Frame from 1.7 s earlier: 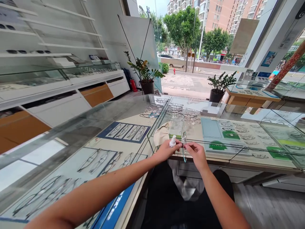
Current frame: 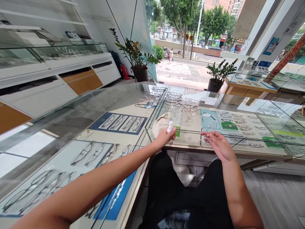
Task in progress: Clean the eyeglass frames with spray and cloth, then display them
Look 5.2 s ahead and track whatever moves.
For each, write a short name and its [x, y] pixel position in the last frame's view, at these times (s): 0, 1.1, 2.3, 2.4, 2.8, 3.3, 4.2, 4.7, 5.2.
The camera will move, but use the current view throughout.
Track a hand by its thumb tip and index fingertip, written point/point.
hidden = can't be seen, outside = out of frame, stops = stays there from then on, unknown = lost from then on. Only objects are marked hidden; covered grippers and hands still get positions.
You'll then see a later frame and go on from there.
small white spray bottle: [170, 129] [168, 138] [157, 117] [142, 108] [126, 108] [126, 108] [127, 111] stops
beige cleaning cloth: [161, 125] [161, 125] [161, 125] [161, 125] [161, 125] [161, 125] [160, 126] [164, 135] [176, 139]
thin metal-rimmed eyeglasses: [204, 134] [189, 136] [194, 135] [200, 133] [208, 136] [208, 135] [205, 135] [204, 136] [197, 136]
left hand: [178, 127]/[174, 133] [171, 121]/[169, 142] [160, 116]/[160, 122] [149, 112]/[147, 111] [131, 114]/[127, 108] [133, 111]/[122, 106] [156, 121]/[157, 118] [167, 123]/[165, 121] [178, 121]/[172, 129]
right hand: [210, 134]/[208, 137] [187, 136]/[186, 139] [194, 132]/[192, 136] [200, 132]/[198, 136] [210, 135]/[208, 139] [211, 134]/[209, 138] [207, 134]/[206, 138] [207, 135]/[204, 139] [199, 134]/[198, 138]

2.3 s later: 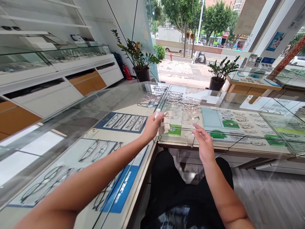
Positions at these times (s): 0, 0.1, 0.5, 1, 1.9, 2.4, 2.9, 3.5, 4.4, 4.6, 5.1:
small white spray bottle: [157, 115] [144, 106] [128, 107] [128, 107] [130, 109] stops
beige cleaning cloth: [162, 128] [162, 128] [162, 128] [162, 128] [160, 124] [164, 132] [174, 135] [176, 138] [182, 151] [181, 151] [183, 149]
thin metal-rimmed eyeglasses: [194, 132] [200, 131] [208, 133] [207, 133] [205, 133] [204, 134] [197, 133] [191, 132] stops
left hand: [161, 114]/[161, 121] [150, 111]/[148, 110] [134, 113]/[130, 107] [135, 110]/[125, 105] [157, 119]/[158, 117] [168, 121]/[166, 120] [178, 119]/[173, 127] [184, 128]/[180, 124] [185, 135]/[180, 135] [187, 132]/[181, 133] [187, 136]/[181, 129]
right hand: [194, 130]/[193, 134] [200, 130]/[198, 134] [210, 132]/[208, 136] [211, 131]/[209, 135] [207, 132]/[206, 136] [206, 132]/[204, 136] [199, 131]/[197, 135] [196, 130]/[195, 134] [192, 130]/[190, 133] [189, 131]/[188, 134] [190, 129]/[190, 133]

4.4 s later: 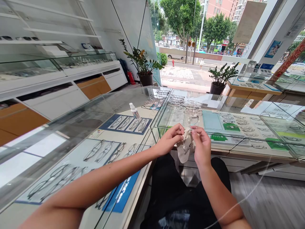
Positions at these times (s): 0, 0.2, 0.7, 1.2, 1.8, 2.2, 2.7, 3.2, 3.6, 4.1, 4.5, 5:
beige cleaning cloth: [184, 146] [183, 146] [185, 145] [185, 146] [181, 145] [179, 142] [194, 98] [221, 70] [223, 68] [215, 71] [217, 69] [216, 76]
thin metal-rimmed eyeglasses: [190, 134] [189, 134] [191, 132] [191, 133] [189, 134] [189, 129] [196, 96] [212, 66] [214, 61] [217, 63] [220, 66] [219, 63]
left hand: [186, 136]/[181, 135] [188, 132]/[182, 134] [189, 136]/[182, 130] [191, 139]/[187, 144] [190, 143]/[188, 141] [189, 135]/[186, 136] [194, 103]/[191, 108] [215, 73]/[206, 83] [219, 76]/[213, 80] [225, 75]/[218, 79] [223, 73]/[220, 81] [224, 76]/[220, 79]
right hand: [193, 130]/[191, 134] [190, 131]/[189, 135] [192, 130]/[191, 134] [191, 130]/[190, 135] [189, 131]/[188, 134] [185, 131]/[187, 131] [197, 97]/[198, 105] [209, 70]/[208, 73] [214, 66]/[212, 68] [219, 68]/[216, 69] [222, 69]/[218, 73] [220, 66]/[217, 72]

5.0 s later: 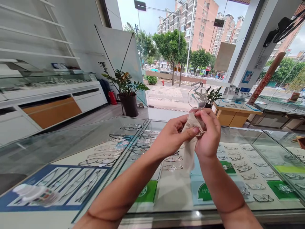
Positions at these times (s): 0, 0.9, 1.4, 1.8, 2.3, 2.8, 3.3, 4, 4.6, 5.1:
beige cleaning cloth: [192, 137] [189, 139] [190, 137] [190, 138] [193, 141] [193, 139] [191, 143] [189, 145] [172, 122] [170, 119]
thin metal-rimmed eyeglasses: [198, 107] [205, 107] [208, 107] [209, 108] [207, 107] [206, 108] [203, 110] [204, 112] [181, 118] [180, 119]
left hand: [207, 129]/[203, 126] [204, 132]/[193, 120] [204, 129]/[200, 116] [198, 123]/[202, 115] [202, 126]/[194, 125] [204, 134]/[200, 130] [200, 132]/[196, 130] [205, 126]/[194, 139] [164, 92]/[179, 101] [158, 89]/[169, 92]
right hand: [200, 111]/[197, 118] [205, 109]/[201, 114] [210, 109]/[204, 113] [213, 109]/[208, 115] [207, 110]/[205, 120] [207, 112]/[204, 121] [204, 115]/[202, 124] [204, 117]/[198, 125] [185, 116]/[187, 125] [182, 117]/[184, 126]

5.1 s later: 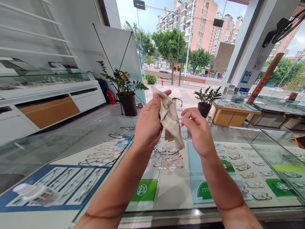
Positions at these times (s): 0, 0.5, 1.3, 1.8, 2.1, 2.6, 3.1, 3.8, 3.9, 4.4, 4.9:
beige cleaning cloth: [170, 119] [175, 121] [176, 120] [172, 120] [170, 123] [169, 126] [176, 125] [177, 125] [173, 125] [176, 126] [171, 124]
thin metal-rimmed eyeglasses: [180, 118] [181, 118] [182, 119] [178, 120] [179, 120] [176, 124] [183, 125] [184, 125] [180, 125] [183, 126] [179, 125]
left hand: [158, 89]/[169, 91] [177, 100]/[172, 104] [184, 109]/[181, 111] [182, 107]/[177, 109] [175, 103]/[174, 113] [175, 105]/[173, 113] [186, 117]/[179, 106] [187, 117]/[182, 107] [184, 114]/[179, 110] [182, 115]/[182, 106] [180, 115]/[179, 116]
right hand: [183, 117]/[185, 125] [182, 116]/[184, 125] [183, 115]/[186, 125] [178, 120]/[183, 130] [179, 120]/[184, 131] [175, 126]/[182, 137] [181, 121]/[186, 132] [181, 122]/[183, 128] [178, 125]/[181, 133] [182, 124]/[181, 128] [176, 129]/[182, 137]

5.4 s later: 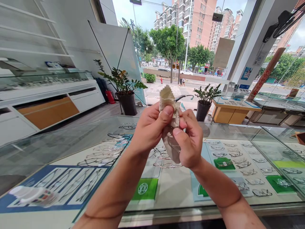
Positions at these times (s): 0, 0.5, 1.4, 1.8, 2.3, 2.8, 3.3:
left hand: [174, 107]/[178, 117] [181, 120]/[179, 118] [179, 121]/[175, 124] [175, 114]/[173, 122] [180, 122]/[175, 120] [180, 117]/[180, 119] [173, 114]/[177, 124]
right hand: [175, 129]/[182, 136] [175, 132]/[183, 140] [172, 136]/[183, 144] [171, 134]/[181, 142] [172, 134]/[181, 142] [177, 133]/[187, 139] [172, 135]/[184, 143]

